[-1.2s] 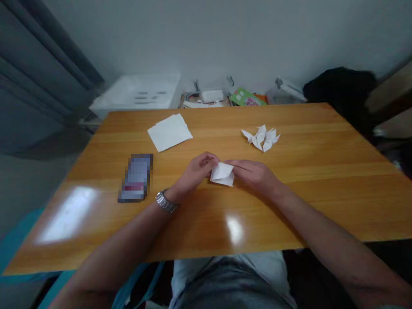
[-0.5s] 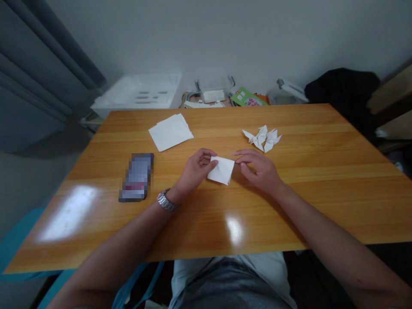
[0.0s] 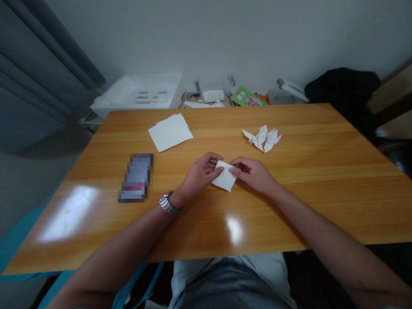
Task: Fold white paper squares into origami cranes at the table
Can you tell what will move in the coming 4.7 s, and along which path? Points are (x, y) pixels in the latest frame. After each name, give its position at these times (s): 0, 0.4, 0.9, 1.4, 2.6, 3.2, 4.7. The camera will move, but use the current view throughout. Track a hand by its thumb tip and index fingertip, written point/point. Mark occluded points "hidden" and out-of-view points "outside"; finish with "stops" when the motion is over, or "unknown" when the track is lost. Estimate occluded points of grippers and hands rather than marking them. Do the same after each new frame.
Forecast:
left hand: (224, 169)/(222, 161) (223, 165)/(220, 166) (223, 166)/(219, 168) (227, 170)/(223, 171) (225, 169)/(222, 172) (221, 166)/(218, 168) (227, 173)/(225, 174)

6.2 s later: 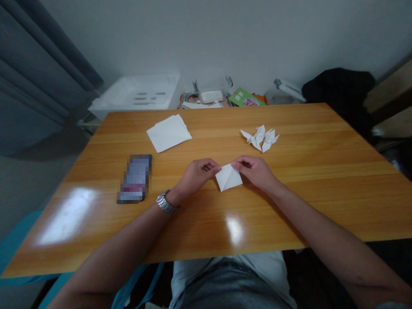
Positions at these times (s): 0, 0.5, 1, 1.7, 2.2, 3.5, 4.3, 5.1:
folded white paper square: (229, 177) (230, 175) (233, 176) (227, 168) (228, 167) (228, 169) (223, 170) (223, 170)
left hand: (222, 169)/(219, 172) (219, 169)/(223, 166) (226, 189)/(232, 177) (225, 186)/(232, 174) (224, 189)/(232, 176) (224, 190)/(229, 178) (222, 179)/(223, 171) (222, 178)/(223, 171)
right hand: (232, 164)/(232, 168) (233, 163)/(233, 166) (232, 163)/(231, 164) (232, 172)/(225, 160) (234, 176)/(229, 157) (237, 170)/(231, 162) (234, 180)/(226, 170) (234, 175)/(229, 175)

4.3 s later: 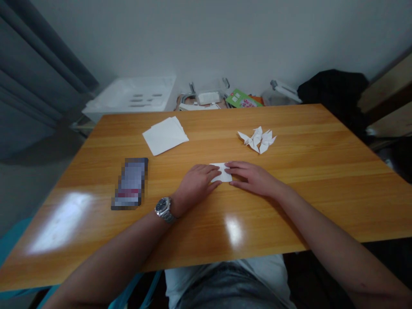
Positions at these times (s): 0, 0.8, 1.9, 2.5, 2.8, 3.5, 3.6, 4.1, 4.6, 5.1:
folded white paper square: (221, 173) (221, 172) (229, 175) stops
left hand: (220, 182)/(221, 174) (220, 181)/(221, 174) (226, 190)/(227, 180) (228, 195)/(232, 182) stops
right hand: (232, 182)/(224, 172) (232, 177)/(227, 177) (234, 170)/(230, 172) (233, 170)/(233, 170) (233, 169)/(235, 170) stops

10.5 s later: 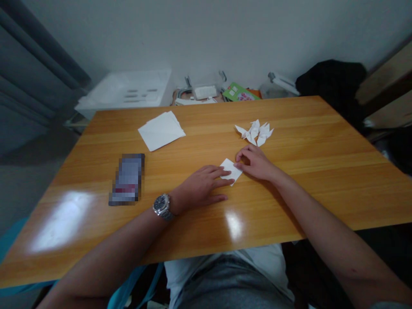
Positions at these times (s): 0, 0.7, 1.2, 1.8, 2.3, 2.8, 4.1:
folded white paper square: (230, 172) (229, 172) (229, 171) (222, 163) (221, 164) (221, 165) (218, 168)
left hand: (227, 198)/(234, 183) (225, 200)/(234, 186) (226, 200)/(234, 186) (225, 195)/(231, 174) (217, 179)/(219, 169) (217, 175)/(218, 169) (216, 166)/(213, 168)
right hand: (235, 164)/(238, 163) (233, 167)/(237, 164) (235, 162)/(239, 162) (234, 163)/(232, 159) (232, 168)/(226, 165) (231, 170)/(224, 166) (226, 171)/(221, 171)

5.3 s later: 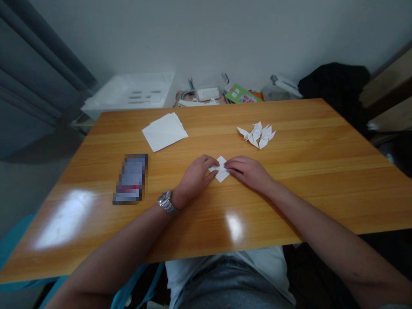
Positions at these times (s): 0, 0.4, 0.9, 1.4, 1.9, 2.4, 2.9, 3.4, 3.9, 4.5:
folded white paper square: (221, 169) (224, 168) (227, 169) stops
left hand: (217, 171)/(219, 167) (222, 179)/(224, 173) (227, 190)/(231, 173) (226, 191)/(231, 177) (228, 193)/(234, 178) (227, 192)/(233, 177) (225, 185)/(233, 176) (229, 188)/(235, 176) stops
right hand: (228, 170)/(224, 170) (231, 168)/(227, 168) (236, 166)/(229, 164) (238, 168)/(229, 166) (235, 169)/(229, 164) (235, 170)/(229, 164) (235, 170)/(229, 164) (238, 167)/(230, 164) stops

